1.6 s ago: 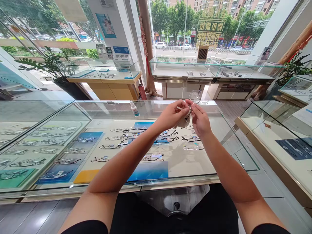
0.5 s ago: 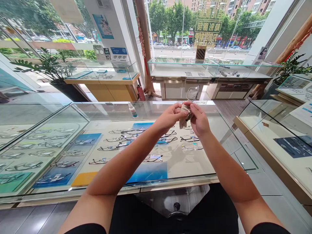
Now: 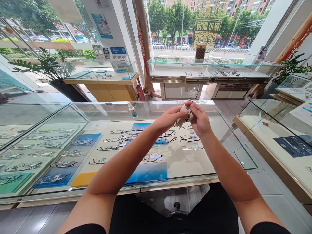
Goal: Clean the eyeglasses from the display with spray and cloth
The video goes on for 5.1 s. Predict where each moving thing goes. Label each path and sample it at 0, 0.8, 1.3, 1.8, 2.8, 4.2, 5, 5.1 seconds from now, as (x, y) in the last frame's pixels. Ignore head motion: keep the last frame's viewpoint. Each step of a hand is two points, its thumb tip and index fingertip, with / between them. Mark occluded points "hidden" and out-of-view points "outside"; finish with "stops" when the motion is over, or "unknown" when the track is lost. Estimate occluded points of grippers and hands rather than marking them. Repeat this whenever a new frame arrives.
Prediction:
thin dark-rimmed eyeglasses: (192, 101) (192, 100) (191, 100) (183, 90) (173, 76) (174, 79) (169, 77) (169, 77)
beige cleaning cloth: (184, 115) (186, 115) (186, 117) (179, 112) (171, 102) (173, 102) (169, 103) (168, 104)
left hand: (192, 112)/(191, 115) (194, 116)/(191, 112) (195, 113)/(190, 114) (181, 94)/(181, 103) (179, 100)/(176, 95) (173, 98)/(173, 103) (174, 92)/(172, 99) (171, 89)/(169, 100)
right hand: (191, 104)/(186, 105) (191, 103)/(186, 104) (191, 103)/(183, 103) (185, 91)/(170, 95) (174, 78)/(169, 87) (175, 79)/(176, 87) (169, 82)/(169, 89) (168, 82)/(169, 89)

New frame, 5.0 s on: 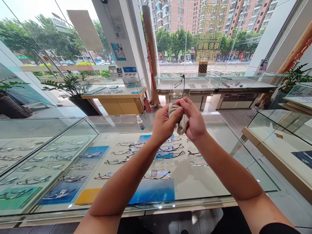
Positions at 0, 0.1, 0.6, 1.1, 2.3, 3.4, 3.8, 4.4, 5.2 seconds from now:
thin dark-rimmed eyeglasses: (179, 94) (179, 94) (188, 94) (177, 106) (177, 107) (173, 110) (175, 108) (172, 108) (175, 108)
beige cleaning cloth: (179, 118) (179, 118) (181, 113) (168, 105) stops
left hand: (185, 107)/(181, 113) (181, 105)/(179, 114) (173, 100)/(179, 109) (164, 94)/(171, 102) (175, 106)/(175, 103) (165, 95)/(167, 103) (172, 100)/(171, 101) (174, 102)/(168, 104) (172, 108)/(171, 103)
right hand: (180, 99)/(179, 104) (179, 99)/(179, 105) (188, 91)/(187, 98) (177, 105)/(178, 111) (178, 107)/(179, 114) (172, 111)/(173, 116) (176, 108)/(177, 115) (171, 111)/(172, 116) (175, 108)/(177, 115)

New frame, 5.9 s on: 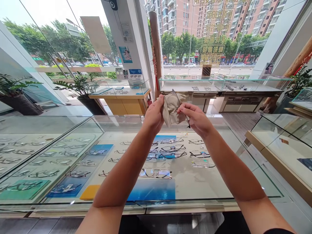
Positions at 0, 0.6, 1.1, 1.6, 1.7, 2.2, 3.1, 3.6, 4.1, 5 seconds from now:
thin dark-rimmed eyeglasses: (180, 107) (188, 102) (188, 98) (198, 97) (201, 94) (196, 95) (190, 107) (181, 94) (179, 90) (179, 90)
beige cleaning cloth: (172, 109) (169, 108) (169, 109) (177, 116) (180, 114) (145, 102) (159, 115) (140, 109) (143, 108) (148, 107)
left hand: (164, 92)/(170, 100) (157, 91)/(163, 94) (160, 91)/(170, 95) (177, 99)/(182, 103) (176, 97)/(180, 103) (161, 92)/(155, 104) (183, 114)/(173, 99) (165, 103)/(150, 86) (168, 100)/(149, 82) (169, 97)/(156, 89)
right hand: (179, 107)/(179, 114) (189, 100)/(189, 106) (175, 112)/(175, 117) (183, 105)/(182, 111) (187, 101)/(187, 108) (195, 96)/(195, 104) (192, 109)/(193, 119) (192, 110)/(202, 83) (191, 101)/(204, 81) (192, 99)/(200, 81)

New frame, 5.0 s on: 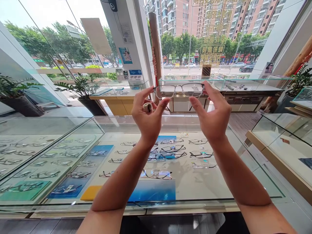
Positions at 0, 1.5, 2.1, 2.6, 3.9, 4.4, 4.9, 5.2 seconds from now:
right hand: (192, 99)/(200, 81) (193, 98)/(198, 79) (193, 98)/(198, 81) (192, 100)/(196, 86) (192, 100)/(195, 85) (192, 98)/(195, 82) stops

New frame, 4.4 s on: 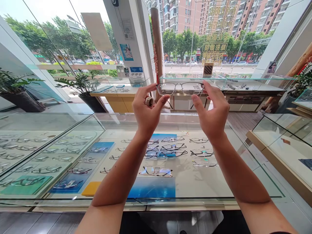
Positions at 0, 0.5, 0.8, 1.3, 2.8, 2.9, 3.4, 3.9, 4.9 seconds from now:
thin dark-rimmed eyeglasses: (179, 88) (178, 88) (178, 88) (179, 89) (176, 92) (176, 92) (177, 92) (179, 93) (188, 106)
beige cleaning cloth: (149, 101) (148, 100) (149, 100) (149, 102) (152, 110) (152, 110) (152, 108) (155, 107) (165, 111)
left hand: (170, 95)/(159, 86) (167, 95)/(160, 86) (169, 95)/(160, 88) (170, 96)/(156, 86) (172, 101)/(148, 85) (172, 101)/(148, 85) (173, 99)/(153, 84) (175, 100)/(156, 84) (188, 114)/(177, 89)
right hand: (194, 96)/(197, 80) (196, 96)/(195, 80) (197, 96)/(196, 78) (197, 97)/(196, 82) (202, 92)/(197, 82) (202, 92)/(197, 82) (206, 92)/(200, 85) (206, 92)/(197, 86) (189, 107)/(191, 108)

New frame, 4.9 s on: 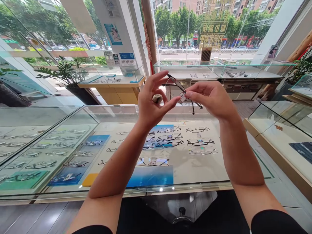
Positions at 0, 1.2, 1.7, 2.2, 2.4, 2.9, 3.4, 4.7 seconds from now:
thin dark-rimmed eyeglasses: (182, 93) (203, 118) (199, 134) (197, 135) stops
beige cleaning cloth: (157, 99) (193, 117) (196, 130) (195, 130) (195, 127) (193, 116) (168, 108) (162, 104)
thin dark-rimmed eyeglasses with tag: (197, 130) (197, 130) (197, 130) (198, 129) (197, 129) (193, 121) (181, 98) (177, 89)
left hand: (183, 102)/(169, 73) (194, 121)/(193, 123) (192, 132)/(192, 134) (193, 131)/(192, 133) (193, 128)/(192, 129) (193, 119)/(192, 121) (182, 95)/(179, 100) (175, 87)/(174, 94)
right hand: (183, 95)/(185, 96) (231, 65)/(234, 89) unknown

